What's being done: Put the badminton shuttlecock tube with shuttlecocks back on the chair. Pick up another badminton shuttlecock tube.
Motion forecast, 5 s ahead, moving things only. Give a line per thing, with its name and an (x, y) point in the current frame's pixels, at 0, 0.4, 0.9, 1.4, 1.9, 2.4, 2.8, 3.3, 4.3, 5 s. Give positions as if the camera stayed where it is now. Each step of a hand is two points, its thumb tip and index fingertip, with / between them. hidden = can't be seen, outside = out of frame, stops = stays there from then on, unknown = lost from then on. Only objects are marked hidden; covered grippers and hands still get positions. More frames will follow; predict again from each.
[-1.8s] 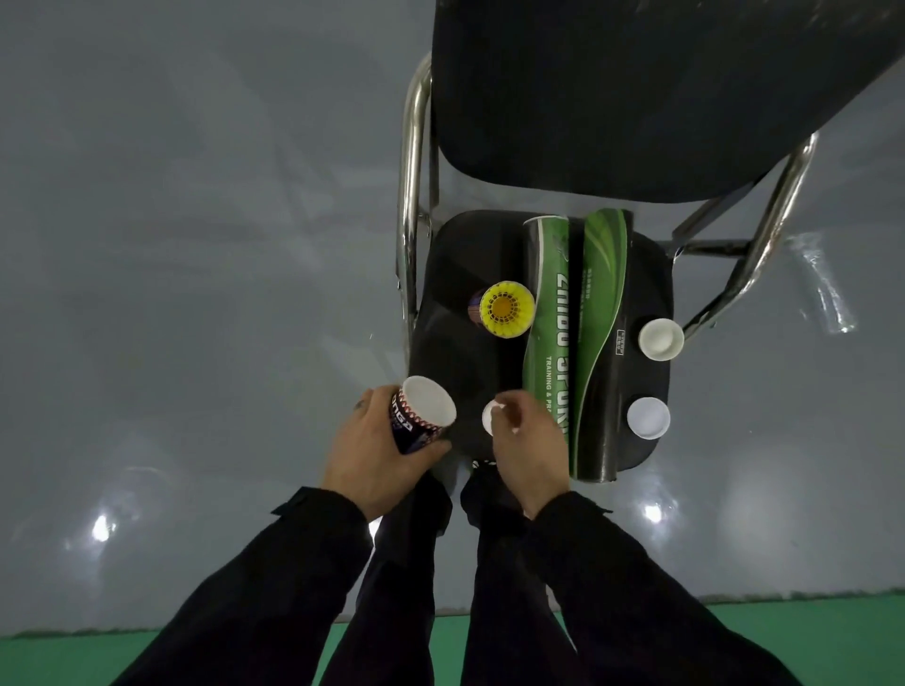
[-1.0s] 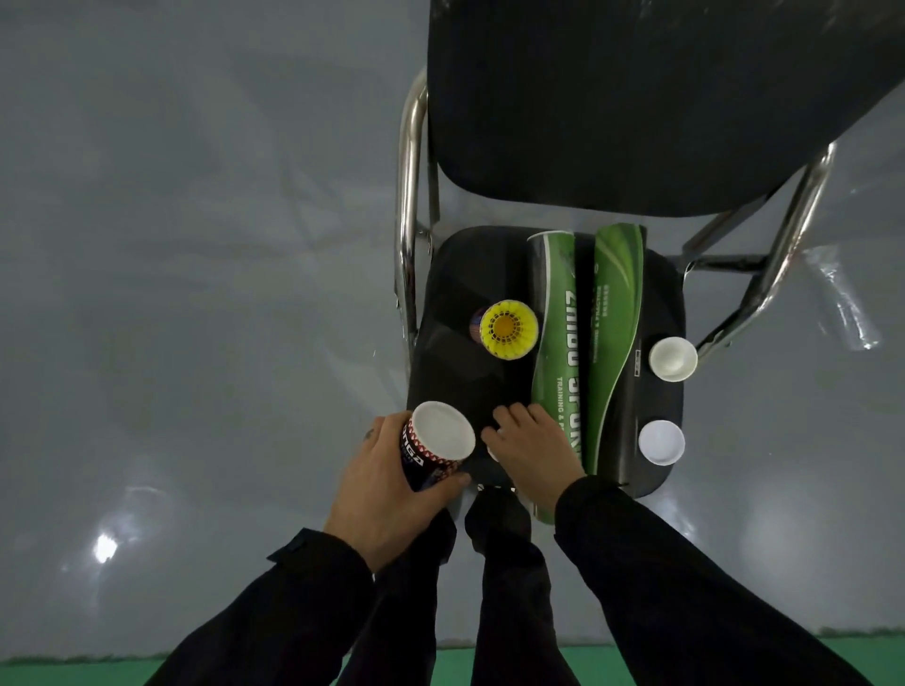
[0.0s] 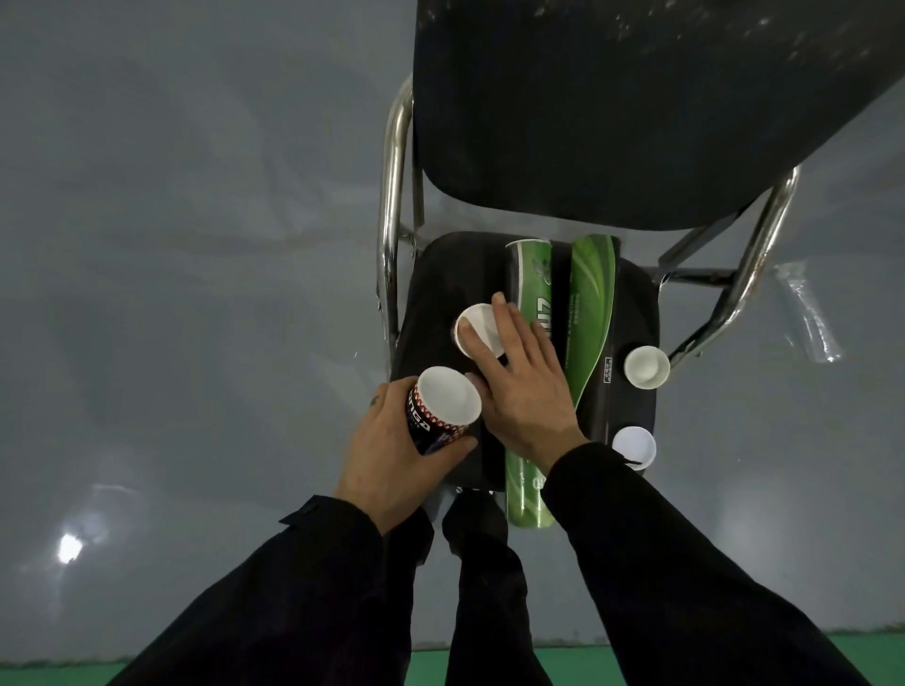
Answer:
short red and blue shuttlecock tube: (441, 410) (429, 405) (409, 377) (436, 354) (414, 352) (437, 346) (442, 350) (453, 352) outside hidden
white tube lid: (481, 331) (492, 319) (491, 333) (513, 350) (503, 377) hidden hidden hidden outside hidden
long green shuttlecock tube: (529, 382) (529, 382) (529, 382) (529, 382) (529, 382) (529, 382) (544, 352) (589, 373) outside hidden
left hand: (474, 443)/(432, 381) (464, 441)/(421, 380) (438, 407)/(399, 353) (461, 381)/(422, 329) (398, 341)/(359, 336) (452, 391)/(417, 364) (456, 399)/(414, 360) (458, 404)/(425, 364) outside outside
right hand: (471, 372)/(471, 319) (476, 350)/(492, 311) (494, 366)/(491, 331) (481, 369)/(518, 325) (468, 368)/(525, 343) (463, 376)/(510, 354) (516, 446)/(562, 405) (513, 455)/(591, 407) outside unknown

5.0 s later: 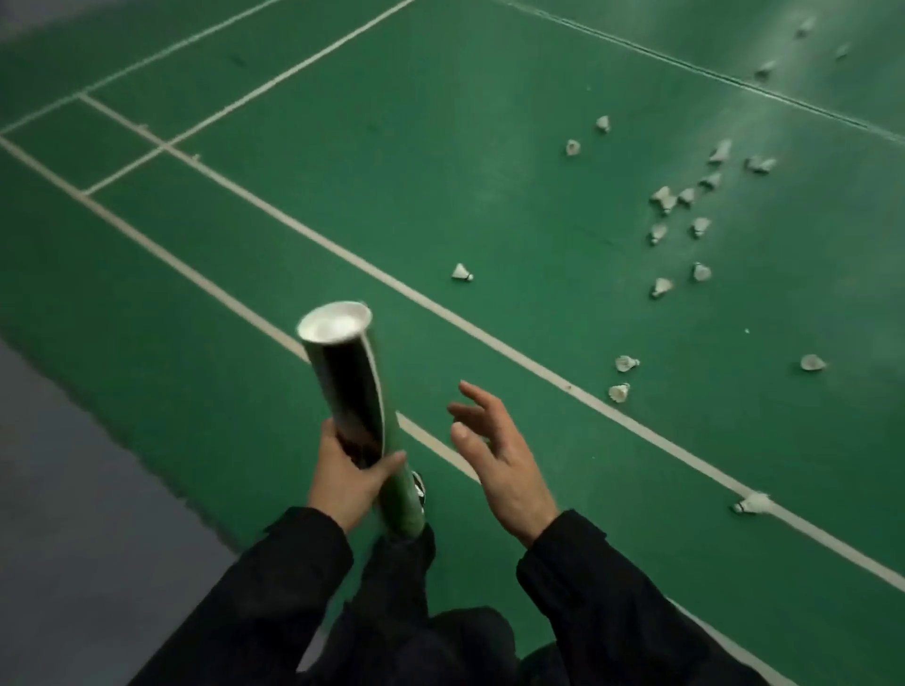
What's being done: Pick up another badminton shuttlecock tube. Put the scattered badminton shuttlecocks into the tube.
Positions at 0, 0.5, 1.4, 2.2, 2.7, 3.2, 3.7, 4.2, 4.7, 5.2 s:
long green shuttlecock tube: (365, 417) (581, 236) (615, 312) (598, 310) (660, 328) (711, 382) (722, 402) (695, 375) (619, 301) (531, 278)
white feather shuttlecock: (619, 392) (619, 392) (619, 392) (648, 339) (679, 357) hidden hidden hidden hidden hidden
white feather shuttlecock: (626, 364) (626, 364) (626, 364) (640, 333) (674, 355) hidden hidden hidden hidden hidden
white feather shuttlecock: (754, 504) (754, 504) (754, 504) (754, 504) (754, 504) (754, 504) (747, 494) (712, 411) hidden hidden
left hand: (401, 462)/(367, 425) (553, 276)/(525, 299) (596, 326)/(587, 332) (582, 320)/(579, 329) (656, 334)/(664, 349) (714, 392)/(714, 414) (702, 411)/(696, 424) (690, 380)/(688, 395) (624, 298)/(631, 311) (527, 284)/(534, 291)
right hand: (450, 428)/(453, 386) (566, 321)/(583, 321) (621, 395)/(619, 372) (643, 337)/(641, 335) (673, 356)/(690, 353) (697, 410)/(700, 419) (745, 501)/(765, 494) (700, 413)/(704, 414) (625, 331)/(625, 326) (544, 311)/(542, 310)

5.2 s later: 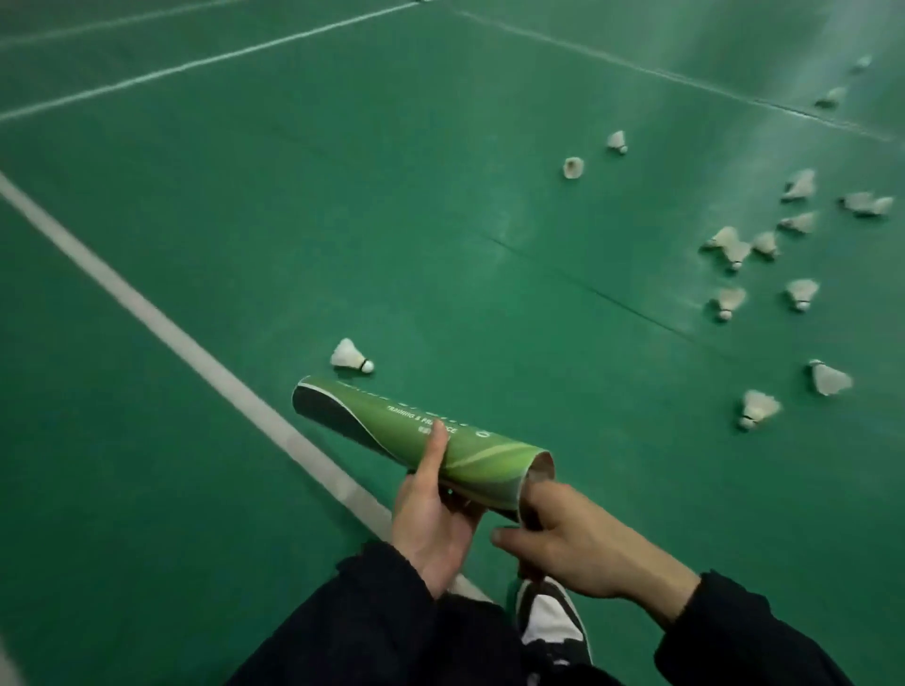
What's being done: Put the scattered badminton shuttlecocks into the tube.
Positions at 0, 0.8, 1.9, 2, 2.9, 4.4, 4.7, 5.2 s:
long green shuttlecock tube: (421, 443) (212, 472) (697, 212) (728, 234) (709, 255) (693, 224) (757, 220) (800, 261)
white feather shuttlecock: (351, 356) (367, 339) (797, 253) (796, 291) hidden hidden hidden hidden
white feather shuttlecock: (728, 303) (728, 303) (728, 303) (728, 303) (728, 303) (785, 255) hidden hidden
left hand: (445, 425)/(477, 437) (229, 445)/(248, 463) (725, 205)/(722, 233) (758, 233)/(754, 262) (739, 253)/(728, 278) (716, 220)/(708, 242) (784, 220)/(765, 244) (827, 267)/(814, 295)
right hand: (493, 528)/(490, 518) (369, 352)/(352, 344) (790, 243)/(801, 241) (788, 280)/(795, 276) (768, 376)/(772, 381) (789, 258)/(791, 256) (794, 264)/(778, 275) (810, 296)/(801, 302)

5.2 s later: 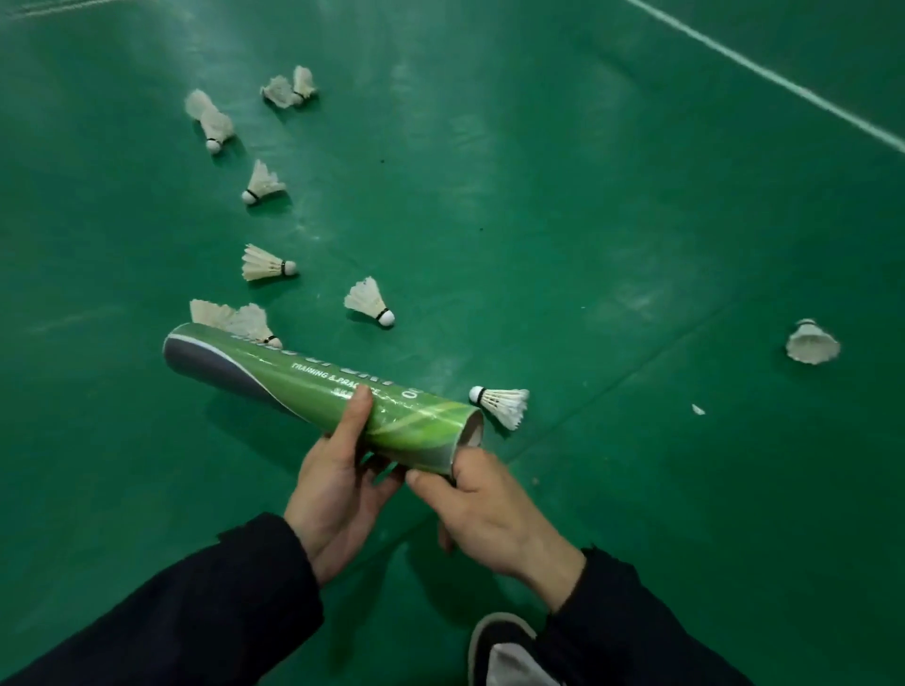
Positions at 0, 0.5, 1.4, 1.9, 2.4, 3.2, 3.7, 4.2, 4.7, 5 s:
long green shuttlecock tube: (322, 397) (241, 416) (444, 294) (597, 247) (679, 262) (524, 249) (255, 300) (126, 361) (46, 432) (52, 397)
white feather shuttlecock: (501, 405) (488, 377) hidden hidden hidden hidden hidden hidden hidden hidden
white feather shuttlecock: (812, 342) (812, 342) (812, 342) (812, 342) (812, 342) (653, 291) hidden hidden hidden hidden
white feather shuttlecock: (369, 301) (369, 301) (369, 301) (369, 301) (369, 301) (369, 301) (369, 301) (369, 301) (363, 314) (203, 300)
left hand: (365, 393)/(394, 399) (272, 387)/(309, 392) (505, 298)/(529, 318) (665, 266)/(646, 291) (746, 265)/(708, 294) (580, 229)/(558, 266) (301, 272)/(340, 290) (160, 323)/(219, 327) (75, 382)/(121, 390) (60, 345)/(122, 353)
right hand: (405, 474)/(406, 482) (485, 385)/(487, 387) (565, 416)/(553, 391) (700, 345)/(689, 331) (853, 320)/(835, 318) (661, 287)/(666, 258) (372, 357)/(370, 334) (252, 369)/(270, 383) (348, 301)/(340, 296) (220, 333)/(209, 319)

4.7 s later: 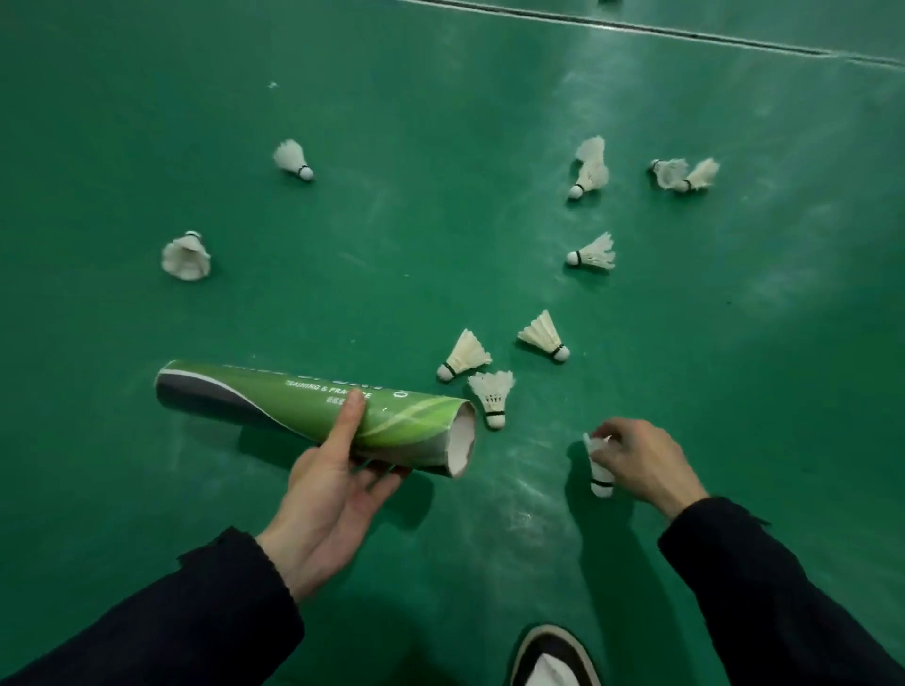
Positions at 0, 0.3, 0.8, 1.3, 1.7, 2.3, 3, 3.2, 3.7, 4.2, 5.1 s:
long green shuttlecock tube: (317, 414) (341, 404) (360, 367) (275, 389) (332, 381) (329, 367) (271, 367) (285, 362) (315, 367) (308, 371) (321, 365)
white feather shuttlecock: (600, 464) (497, 409) hidden hidden hidden hidden hidden hidden hidden hidden hidden
white feather shuttlecock: (492, 397) (492, 397) (492, 397) (494, 409) (453, 393) hidden hidden hidden hidden hidden hidden
white feather shuttlecock: (464, 355) (464, 355) (464, 355) (464, 355) (464, 355) (464, 355) (454, 346) (435, 371) hidden hidden hidden
left hand: (361, 397)/(380, 406) (377, 373)/(404, 388) (397, 354)/(430, 366) (319, 365)/(342, 379) (359, 360)/(391, 376) (368, 358)/(392, 373) (312, 347)/(340, 359) (316, 340)/(350, 350) (349, 352)/(377, 363) (354, 363)/(377, 374) (387, 373)/(365, 381)
right hand: (599, 447)/(593, 432) (489, 462)/(494, 451) (446, 436)/(452, 431) (500, 406)/(498, 365) (442, 434)/(426, 420) (409, 431)/(403, 434) (462, 367)/(466, 353) (436, 394)/(434, 381) (393, 417)/(389, 413) (395, 430)/(385, 424) (417, 446)/(422, 436)

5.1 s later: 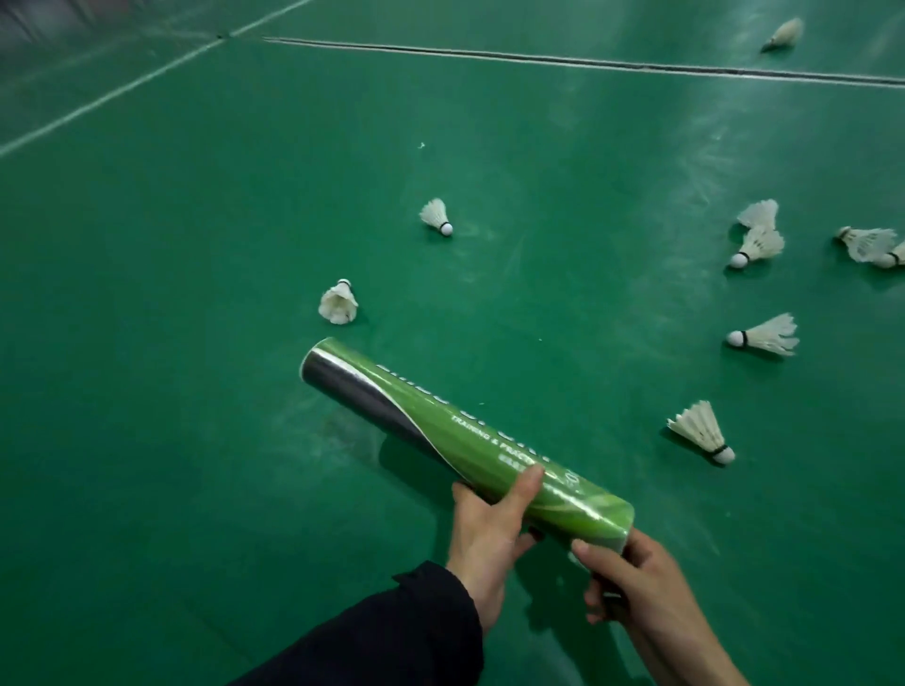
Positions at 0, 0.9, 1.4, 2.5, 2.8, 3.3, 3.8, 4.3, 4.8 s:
long green shuttlecock tube: (467, 443) (556, 471) (597, 481) (571, 492) (579, 502) (584, 500) (502, 466) (469, 489) (460, 489)
white feather shuttlecock: (701, 431) (701, 431) (701, 431) (701, 431) (701, 431) (701, 431) (701, 431) (701, 428) (683, 433)
left hand: (545, 471)/(505, 463) (387, 384)/(409, 397) (411, 396)/(430, 408) (421, 382)/(443, 386) (447, 393)/(456, 393) (421, 404)/(434, 405) (358, 458)/(380, 460) (348, 487)/(360, 488) (333, 499)/(342, 504)
right hand: (567, 556)/(567, 540) (703, 587)/(693, 558) (754, 587)/(732, 551) (740, 546)/(697, 554) (744, 556)/(699, 565) (781, 554)/(726, 550) (646, 521)/(654, 487) (706, 443)/(711, 406) (724, 431)/(723, 425)

